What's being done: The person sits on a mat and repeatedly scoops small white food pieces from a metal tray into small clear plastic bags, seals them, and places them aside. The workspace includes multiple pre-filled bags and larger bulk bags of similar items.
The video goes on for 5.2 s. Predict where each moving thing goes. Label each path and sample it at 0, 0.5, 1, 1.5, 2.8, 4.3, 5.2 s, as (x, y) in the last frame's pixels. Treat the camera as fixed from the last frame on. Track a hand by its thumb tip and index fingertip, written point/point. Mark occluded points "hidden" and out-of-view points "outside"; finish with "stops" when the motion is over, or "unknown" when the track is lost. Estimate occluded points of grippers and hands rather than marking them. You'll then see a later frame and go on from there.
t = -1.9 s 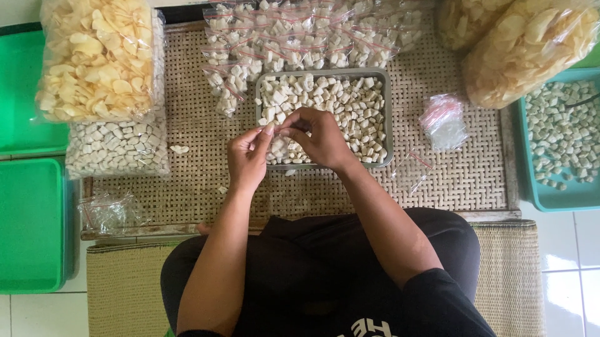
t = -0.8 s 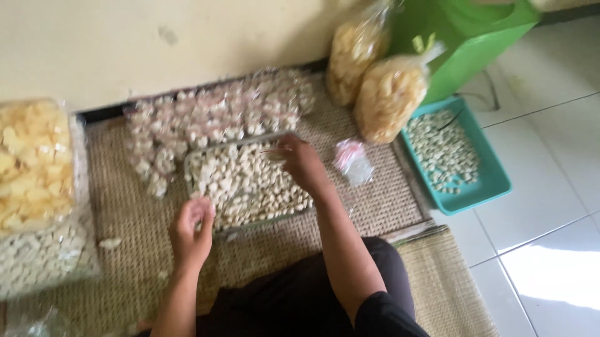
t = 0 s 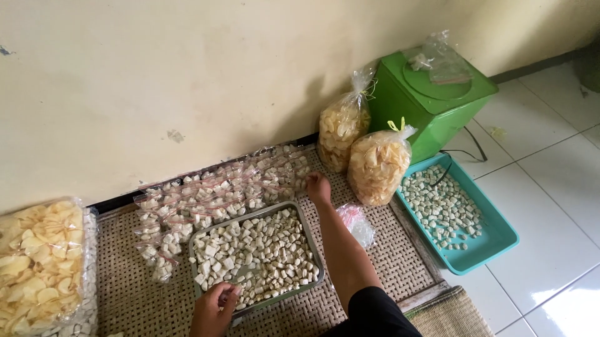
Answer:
small clear zip bag: hidden hidden (353, 223) (358, 225) (370, 228) outside outside
left hand: (238, 288)/(238, 293) (244, 287)/(240, 301) (258, 309)/(254, 314) (250, 309)/(248, 318) (382, 287)/(381, 294) outside outside
right hand: (308, 178)/(304, 178) (328, 209)/(329, 206) (359, 240)/(355, 239) (363, 229)/(361, 243) (387, 233)/(380, 227) outside outside

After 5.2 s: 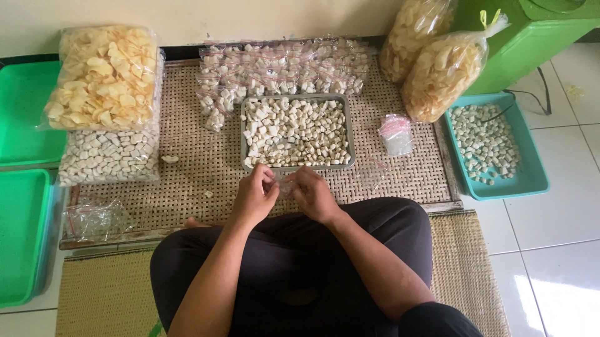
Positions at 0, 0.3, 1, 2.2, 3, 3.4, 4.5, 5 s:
small clear zip bag: (285, 186) (277, 189) (279, 200) (262, 233) (259, 242) (247, 214) (217, 141) (236, 146)
left hand: (276, 185)/(270, 178) (273, 193)/(269, 179) (300, 206)/(282, 206) (288, 207)/(286, 219) (304, 232)/(313, 209) (291, 223)/(294, 210) (175, 126)/(238, 125) (205, 121)/(255, 134)
right hand: (295, 183)/(290, 185) (281, 205)/(282, 206) (280, 204)/(274, 201) (295, 228)/(271, 220) (302, 236)/(286, 240) (290, 251)/(280, 223) (257, 118)/(245, 110) (282, 131)/(286, 124)

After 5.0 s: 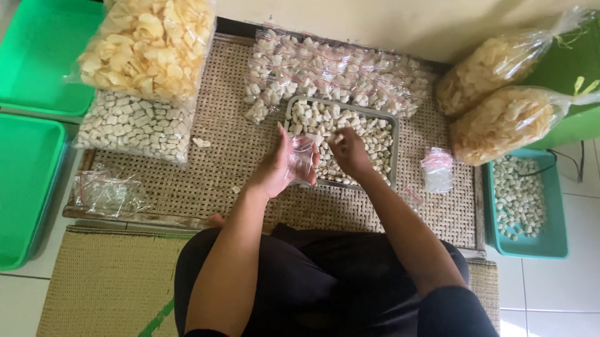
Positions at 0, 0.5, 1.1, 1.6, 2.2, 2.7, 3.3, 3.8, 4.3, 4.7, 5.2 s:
small clear zip bag: (300, 159) (331, 198) (323, 207) (328, 209) (322, 208) (318, 181) (320, 177) (329, 189) (329, 192) (331, 187) (331, 187)
white food piece: (337, 139) (348, 177) (341, 190) (335, 202) (312, 216) (310, 192) (313, 185) (318, 198) (321, 199) (324, 200) (328, 200)
white food piece: hidden hidden hidden hidden hidden hidden (344, 143) (339, 181) (333, 181) (329, 181) (326, 179)
left hand: (277, 126)/(320, 148) (340, 164)/(347, 195) (346, 191)/(343, 197) (354, 182)/(352, 206) (335, 187)/(333, 200) (317, 151)/(332, 178) (322, 149)/(339, 172) (329, 165)/(338, 192) (335, 165)/(341, 190) (345, 198)/(345, 192) (334, 197)/(344, 185)
right hand: (330, 142)/(335, 135) (345, 185)/(351, 173) (339, 190)/(340, 188) (343, 194)/(333, 195) (338, 206)/(333, 195) (336, 156)/(337, 149) (348, 146)/(348, 143) (342, 186)/(339, 174) (337, 190)/(334, 180) (337, 180)/(335, 174) (336, 185)/(331, 181)

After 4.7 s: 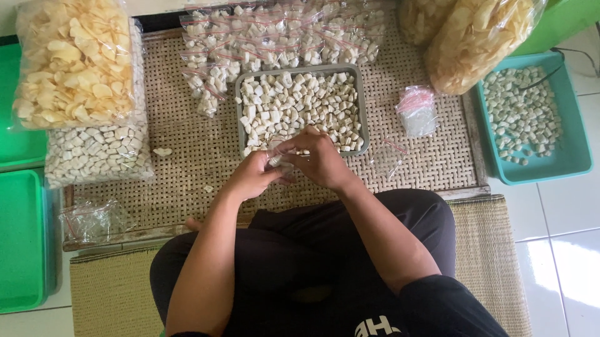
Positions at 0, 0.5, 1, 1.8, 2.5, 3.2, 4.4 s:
small clear zip bag: (278, 167) (279, 167) (258, 149) (252, 144) (255, 147) (255, 159) (254, 159)
white food piece: (277, 181) (283, 180) (254, 166) (248, 160) (250, 165) (249, 177) (250, 175)
white food piece: (275, 161) (271, 160) (266, 158) (260, 154) (262, 160) (259, 171) (259, 168)
white food piece: hidden hidden hidden hidden (255, 132) (256, 144) hidden
left hand: (295, 174)/(297, 167) (288, 176)/(297, 160) (256, 133)/(277, 139) (217, 122)/(269, 118) (233, 125)/(270, 123) (231, 129)/(273, 127) (225, 131)/(271, 126)
right hand: (284, 158)/(279, 152) (280, 163)/(273, 161) (323, 120)/(319, 115) (283, 130)/(278, 123) (264, 123)/(254, 119) (255, 137)/(244, 137) (251, 145)/(243, 136)

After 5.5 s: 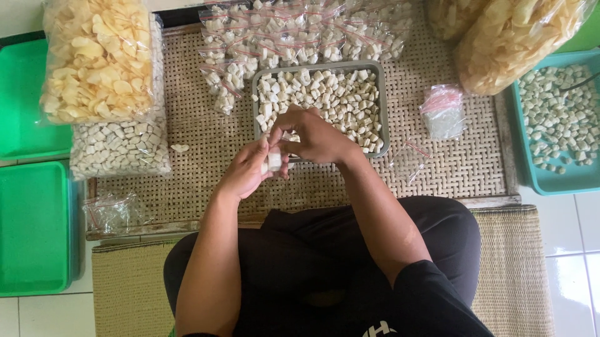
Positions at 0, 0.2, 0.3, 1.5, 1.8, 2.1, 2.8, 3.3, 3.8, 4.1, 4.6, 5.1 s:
small clear zip bag: (272, 158) (270, 159) (270, 159) (250, 142) (255, 144) (258, 145) (257, 153) (255, 155) (248, 147) (246, 145) (250, 149) (256, 155)
white food piece: hidden hidden hidden hidden hidden (279, 102) (253, 149) (249, 149) (245, 150) (242, 148) (246, 151) hidden
white food piece: hidden hidden hidden hidden hidden hidden hidden hidden hidden hidden (292, 95) (259, 145)
left hand: (268, 139)/(288, 154) (279, 153)/(285, 161) (282, 156)/(285, 162) (212, 124)/(264, 121) (223, 129)/(268, 126) (230, 128)/(273, 130) (235, 125)/(277, 131) (252, 131)/(277, 138) (226, 123)/(267, 123) (209, 123)/(260, 118) (224, 124)/(269, 126) (240, 128)/(277, 137)
right hand: (275, 148)/(270, 147) (277, 147)/(271, 149) (278, 148)/(272, 151) (296, 134)/(294, 126) (296, 135)/(297, 132) (285, 105)/(282, 100) (257, 142)/(252, 141) (263, 143)/(249, 143) (330, 111)/(324, 98) (323, 111)/(318, 103) (291, 103)/(291, 91) (262, 149)/(248, 145)

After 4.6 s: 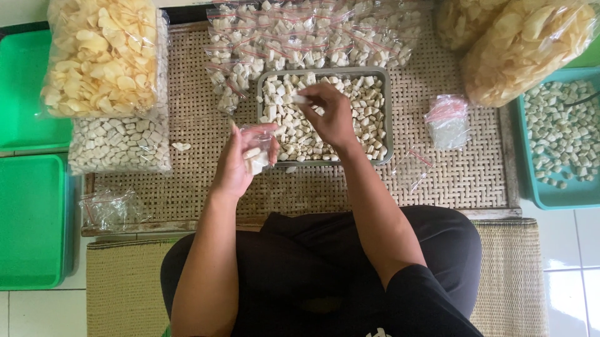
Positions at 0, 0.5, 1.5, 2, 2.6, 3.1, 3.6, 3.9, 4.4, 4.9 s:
small clear zip bag: (255, 151) (262, 158) (253, 152) (250, 146) (258, 151) (264, 160) (262, 159) (262, 159) (260, 153) (264, 144)
white food piece: (299, 98) (266, 149) (259, 147) (256, 146) (263, 152) hidden hidden hidden hidden hidden
left hand: (230, 125)/(275, 129) (246, 130)/(283, 140) (267, 143)/(274, 137) (213, 125)/(262, 121) (227, 127)/(274, 129) (253, 130)/(287, 134) (242, 131)/(277, 132) (237, 132)/(275, 139) (233, 129)/(275, 134) (267, 128)/(278, 138)
right hand: (298, 106)/(298, 94) (269, 153)/(255, 148) (307, 110)/(304, 108) (290, 134)/(281, 127) (292, 120)/(294, 119) (260, 149)/(258, 143) (258, 147)/(256, 142) (262, 144)/(260, 141) (262, 144)/(260, 137) (270, 125)/(267, 129)

